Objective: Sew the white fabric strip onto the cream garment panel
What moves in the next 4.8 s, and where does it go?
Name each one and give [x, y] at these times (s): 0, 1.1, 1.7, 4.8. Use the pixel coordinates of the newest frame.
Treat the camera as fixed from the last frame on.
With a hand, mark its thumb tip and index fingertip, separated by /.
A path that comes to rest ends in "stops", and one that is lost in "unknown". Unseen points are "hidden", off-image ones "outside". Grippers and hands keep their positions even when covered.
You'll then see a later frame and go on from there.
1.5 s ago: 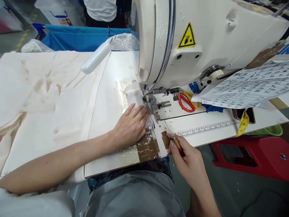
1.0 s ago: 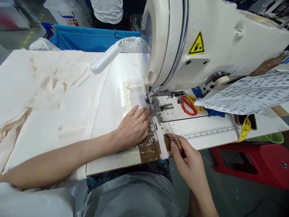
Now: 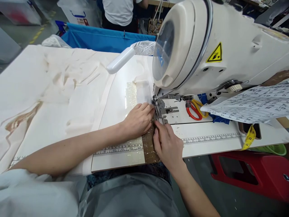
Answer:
wooden-handled awl: [158, 128] [154, 135] [139, 134] hidden
sheer cream garment panel: [144, 90] [141, 83] stops
sheer cream garment panel: hidden [25, 144] [48, 149] [167, 154]
left hand: [152, 119]/[154, 110] outside/[7, 140] [22, 145]/[40, 137] [155, 123]/[153, 108]
right hand: [157, 129]/[155, 122] [153, 143]/[152, 131] [133, 137]/[130, 126] unknown

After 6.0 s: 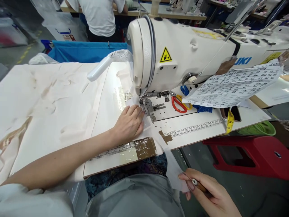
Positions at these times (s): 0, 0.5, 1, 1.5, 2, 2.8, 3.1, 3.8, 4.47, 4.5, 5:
wooden-handled awl: [198, 184] [186, 168] [173, 155] [164, 160] [164, 158] [157, 142] [163, 145] [154, 122] [149, 116] stops
sheer cream garment panel: [154, 134] [153, 131] [152, 132] [147, 134] [146, 131] [145, 125] [144, 122] [143, 117] [141, 116] stops
left hand: [144, 122]/[144, 113] [144, 122]/[144, 113] [140, 117]/[142, 111] [141, 118]/[142, 110] [141, 117]/[142, 107] [142, 120]/[144, 110] [139, 111]/[141, 110] [141, 107]/[139, 109] stops
right hand: [190, 181]/[180, 177] [178, 165]/[169, 163] [166, 155]/[159, 153] [158, 158]/[152, 156] [159, 157]/[152, 153] [152, 142]/[145, 140] [155, 148]/[146, 138] [156, 124]/[152, 119] [153, 122]/[149, 117] stops

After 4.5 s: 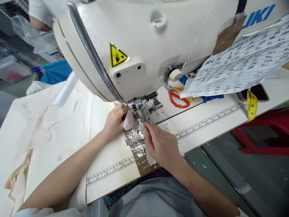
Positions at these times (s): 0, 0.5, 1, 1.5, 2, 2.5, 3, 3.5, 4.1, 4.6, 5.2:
wooden-handled awl: [143, 124] [142, 123] [141, 123] [141, 122] [141, 122] [141, 121] [167, 174] [170, 176] [173, 168] [165, 152] [156, 143]
sheer cream garment panel: [135, 125] [134, 124] [134, 124] [134, 123] [134, 124] [134, 125] [151, 141] [152, 146] [155, 159] [151, 157] [146, 152]
white fabric strip: hidden hidden hidden hidden hidden hidden [149, 135] [150, 137] [151, 137] [149, 135] [146, 130]
left hand: [132, 113]/[133, 114] [132, 113]/[133, 115] [132, 114]/[131, 115] [132, 114]/[130, 115] [133, 114]/[130, 114] [134, 114]/[132, 116] [131, 122]/[138, 118] [131, 126]/[139, 118] [129, 124]/[138, 116] [130, 122]/[138, 119] [129, 121]/[137, 118]
right hand: [148, 131]/[144, 124] [147, 130]/[143, 124] [146, 130]/[143, 123] [147, 130]/[143, 123] [147, 131]/[143, 123] [147, 130]/[143, 122] [169, 175]/[158, 171] [169, 178]/[158, 171] [163, 169]/[157, 163] [160, 155]/[154, 149] [152, 144]/[145, 139]

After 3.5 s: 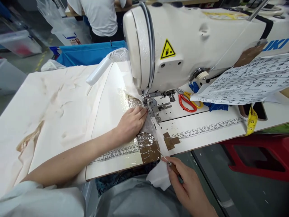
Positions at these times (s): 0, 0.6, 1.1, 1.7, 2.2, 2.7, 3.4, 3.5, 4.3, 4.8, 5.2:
wooden-handled awl: [172, 166] [176, 160] [171, 145] [164, 136] [161, 131] [159, 129] [166, 137] [166, 132] [156, 118] stops
sheer cream garment panel: [158, 139] [159, 150] [156, 148] [153, 143] [150, 138] [147, 135] [148, 130] [147, 128] [145, 121] stops
white fabric strip: [158, 130] [158, 130] [158, 128] [156, 123] hidden hidden hidden hidden hidden hidden hidden
left hand: [141, 118]/[148, 113] [139, 116]/[148, 111] [141, 114]/[148, 113] [141, 113]/[147, 111] [141, 116]/[148, 113] [141, 115]/[145, 109] [140, 107]/[143, 109] [139, 107]/[141, 109] [147, 105]/[143, 109] stops
right hand: [171, 168]/[161, 160] [167, 159]/[161, 154] [166, 147]/[160, 141] [160, 136]/[154, 131] [157, 130]/[151, 127] [157, 130]/[151, 126] [161, 139]/[155, 132] [163, 134]/[158, 127] [159, 122]/[153, 118] stops

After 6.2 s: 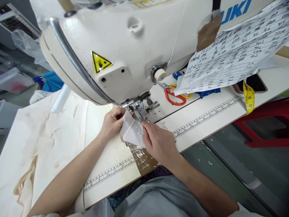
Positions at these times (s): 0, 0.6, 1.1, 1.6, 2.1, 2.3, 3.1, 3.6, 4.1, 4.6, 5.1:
wooden-handled awl: [142, 124] [141, 124] [142, 124] [142, 126] [159, 156] [158, 160] [154, 157] [151, 153] [146, 143] [148, 144] [170, 145]
sheer cream garment panel: [132, 130] [133, 130] [132, 130] [134, 135] [142, 151] [142, 152] [141, 148] [140, 143] [135, 138] [131, 139] [128, 124]
white fabric strip: hidden hidden hidden hidden [149, 138] [150, 139] [150, 139] hidden hidden hidden [155, 149]
left hand: [132, 114]/[129, 117] [131, 115]/[129, 116] [131, 114]/[128, 117] [129, 117]/[134, 118] [132, 126]/[137, 119] [132, 130]/[137, 120] [135, 132]/[135, 117] [135, 136]/[137, 121] [132, 130]/[135, 117] [128, 126]/[132, 118] [138, 134]/[138, 122]
right hand: [146, 129]/[142, 125] [145, 129]/[141, 123] [145, 129]/[142, 123] [146, 131]/[143, 125] [164, 159]/[156, 152] [163, 163]/[153, 154] [162, 159]/[158, 164] [158, 155]/[155, 161] [151, 146]/[149, 151] [144, 148]/[140, 150] [163, 148]/[160, 151]

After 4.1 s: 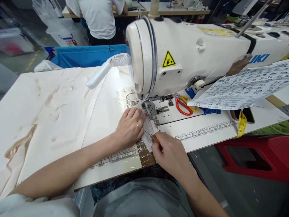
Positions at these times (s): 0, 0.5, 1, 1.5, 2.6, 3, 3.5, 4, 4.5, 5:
wooden-handled awl: [154, 138] [157, 139] [177, 145] [181, 142] [170, 135] [151, 136] [145, 126] [142, 133] [145, 136] [128, 140]
sheer cream garment panel: [147, 131] [144, 131] [141, 117] [137, 109] [132, 101] [131, 97] stops
sheer cream garment panel: hidden hidden hidden hidden hidden hidden hidden hidden [19, 176] [10, 185]
white fabric strip: hidden hidden [161, 145] [161, 146] [159, 145] [147, 121] [147, 118] hidden hidden hidden
left hand: [142, 124]/[146, 114] [140, 120]/[144, 113] [148, 129]/[149, 119] [146, 130]/[148, 119] [145, 127]/[146, 116] [143, 122]/[145, 114] [141, 121]/[144, 112] [132, 133]/[133, 130] outside outside
right hand: [159, 142]/[156, 146] [153, 142]/[148, 144] [170, 146]/[166, 149] [173, 141]/[167, 144] [169, 139]/[165, 130] [147, 131]/[144, 127] [146, 130]/[145, 124] [144, 142]/[140, 131] [143, 144]/[144, 135] [119, 145]/[119, 136]

